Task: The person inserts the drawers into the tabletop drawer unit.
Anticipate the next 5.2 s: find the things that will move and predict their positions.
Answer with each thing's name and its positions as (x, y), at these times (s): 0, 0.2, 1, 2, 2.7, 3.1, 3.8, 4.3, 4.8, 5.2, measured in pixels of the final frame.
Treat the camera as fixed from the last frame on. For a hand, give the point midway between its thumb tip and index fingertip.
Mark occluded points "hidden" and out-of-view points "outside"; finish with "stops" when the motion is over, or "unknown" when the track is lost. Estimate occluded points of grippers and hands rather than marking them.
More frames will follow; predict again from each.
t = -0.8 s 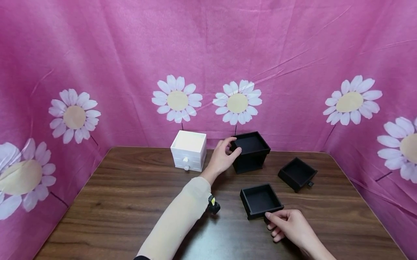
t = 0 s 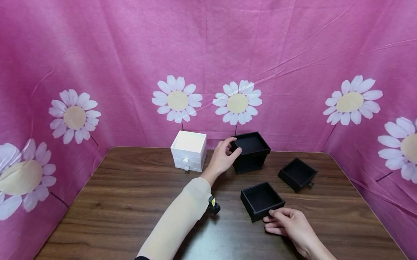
small black drawer with knob: (263, 200) (262, 200) (262, 195) (260, 185) (258, 180) (258, 178) (257, 175) (255, 174) (255, 173) (254, 172)
right hand: (273, 218) (273, 217) (273, 213) (271, 200) (269, 193) (268, 191) (266, 188) (265, 187) stops

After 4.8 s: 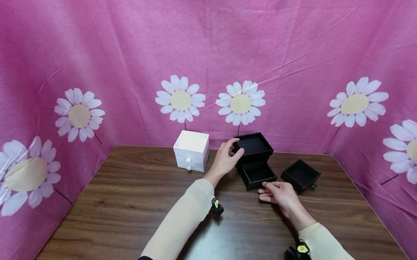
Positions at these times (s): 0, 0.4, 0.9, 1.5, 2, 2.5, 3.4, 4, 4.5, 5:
small black drawer with knob: (257, 174) (256, 173) (255, 171) (254, 170) (253, 169) stops
right hand: (268, 187) (265, 185) (264, 183) (263, 180) (262, 177) (261, 175) (259, 172) (259, 171) (262, 176) (269, 177)

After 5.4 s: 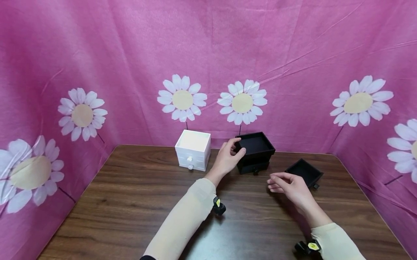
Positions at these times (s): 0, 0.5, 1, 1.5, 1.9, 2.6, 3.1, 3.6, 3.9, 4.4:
right hand: (275, 178) (285, 180) (295, 181) (308, 182) (315, 185) (331, 187) (330, 187) (326, 187) (324, 187) (322, 187)

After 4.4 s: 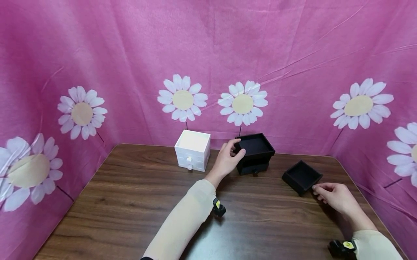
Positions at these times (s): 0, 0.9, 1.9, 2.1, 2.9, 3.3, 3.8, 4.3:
small black drawer with knob: (302, 178) (302, 179) (303, 179) (301, 179) (293, 178) (287, 177) (281, 177) (275, 176)
right hand: (322, 189) (317, 192) (317, 194) (315, 194) (305, 194) (299, 194) (292, 193) (286, 191)

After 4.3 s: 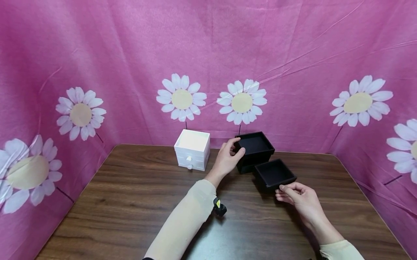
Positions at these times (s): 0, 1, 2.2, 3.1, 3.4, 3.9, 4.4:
small black drawer with knob: (274, 175) (266, 171) (262, 169) (260, 165) (260, 164) (258, 162) (256, 160)
right hand: (286, 190) (275, 185) (272, 183) (269, 175) (267, 172) (265, 167) (262, 163)

